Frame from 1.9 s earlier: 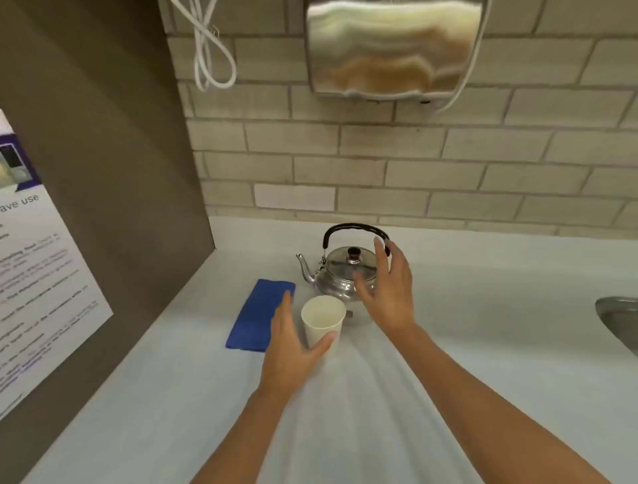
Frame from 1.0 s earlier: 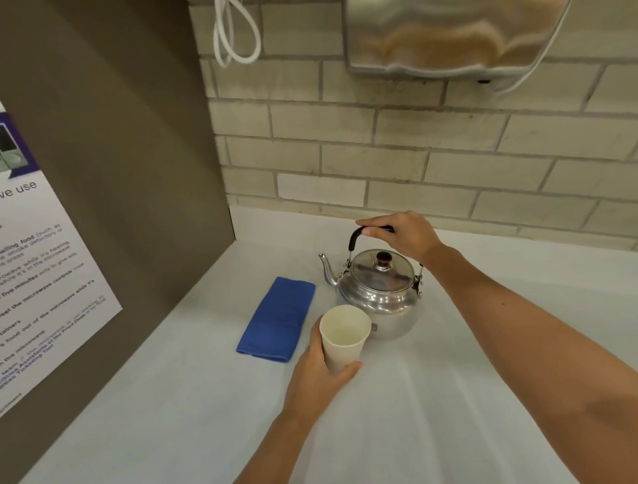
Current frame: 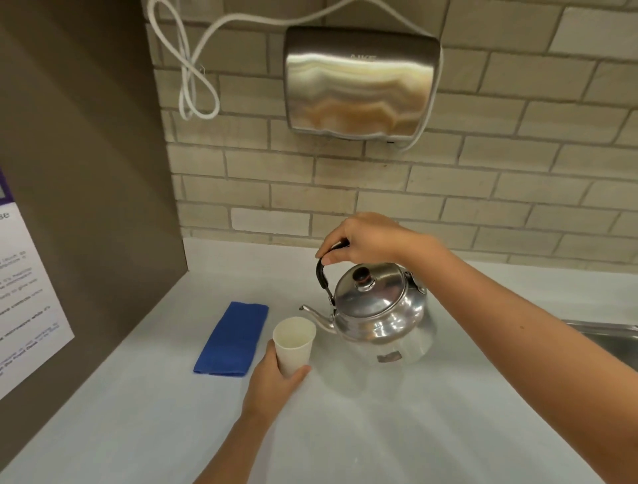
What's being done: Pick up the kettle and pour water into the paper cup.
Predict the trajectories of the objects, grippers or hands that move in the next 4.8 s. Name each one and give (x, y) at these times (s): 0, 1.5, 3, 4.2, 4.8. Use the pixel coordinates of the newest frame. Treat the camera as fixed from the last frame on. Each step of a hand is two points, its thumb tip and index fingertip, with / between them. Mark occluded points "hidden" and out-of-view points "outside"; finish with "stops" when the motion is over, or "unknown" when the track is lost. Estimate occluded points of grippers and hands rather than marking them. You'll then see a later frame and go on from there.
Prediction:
silver kettle with black handle: (378, 312) (382, 301) (382, 301) (383, 312) (343, 291)
right hand: (319, 260)/(315, 255) (302, 277)/(302, 273) (301, 278)/(301, 274) (317, 273)/(314, 267) (324, 232)/(321, 231)

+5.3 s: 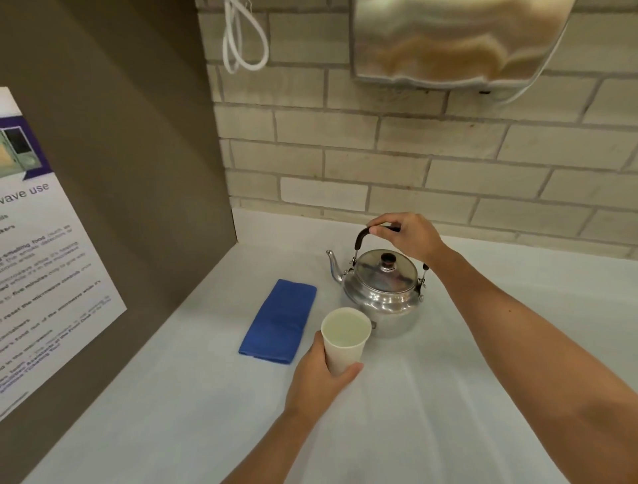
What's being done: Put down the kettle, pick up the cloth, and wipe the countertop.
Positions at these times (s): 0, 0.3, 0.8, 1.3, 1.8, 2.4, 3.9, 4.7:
folded blue cloth: (279, 321) (279, 321) (279, 321) (283, 318) (261, 355) (348, 483) (473, 385) (442, 446)
left hand: (364, 365)/(337, 329) (366, 365)/(339, 327) (302, 374)/(309, 336) (307, 300)/(308, 283) (288, 339)/(300, 314) (379, 453)/(363, 406) (506, 367)/(495, 339) (481, 426)/(456, 377)
right hand: (368, 230)/(366, 228) (369, 230)/(366, 228) (416, 332)/(417, 303) (427, 393)/(433, 364) (426, 393)/(435, 364) (489, 434)/(483, 395) (569, 379)/(560, 351) (487, 404)/(474, 378)

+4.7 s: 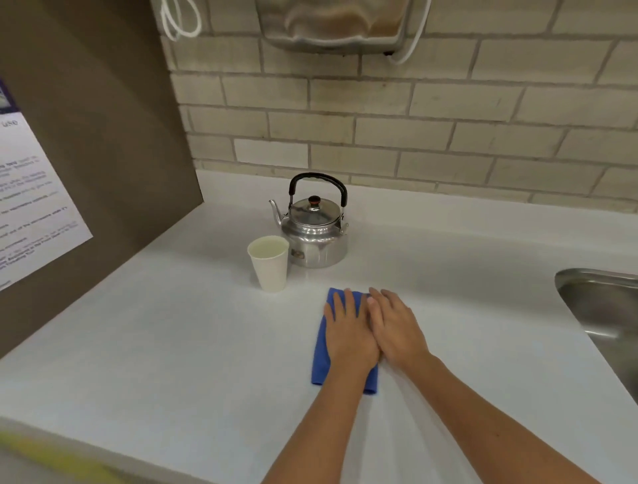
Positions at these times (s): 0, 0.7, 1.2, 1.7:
folded blue cloth: (346, 340) (257, 359) (209, 318) (193, 260)
left hand: (373, 321)/(360, 289) (279, 329)/(270, 302) (233, 295)/(229, 273) (211, 244)/(210, 230)
right hand: (374, 300)/(373, 288) (345, 320)/(353, 301) (336, 308)/(347, 292) (331, 288)/(346, 275)

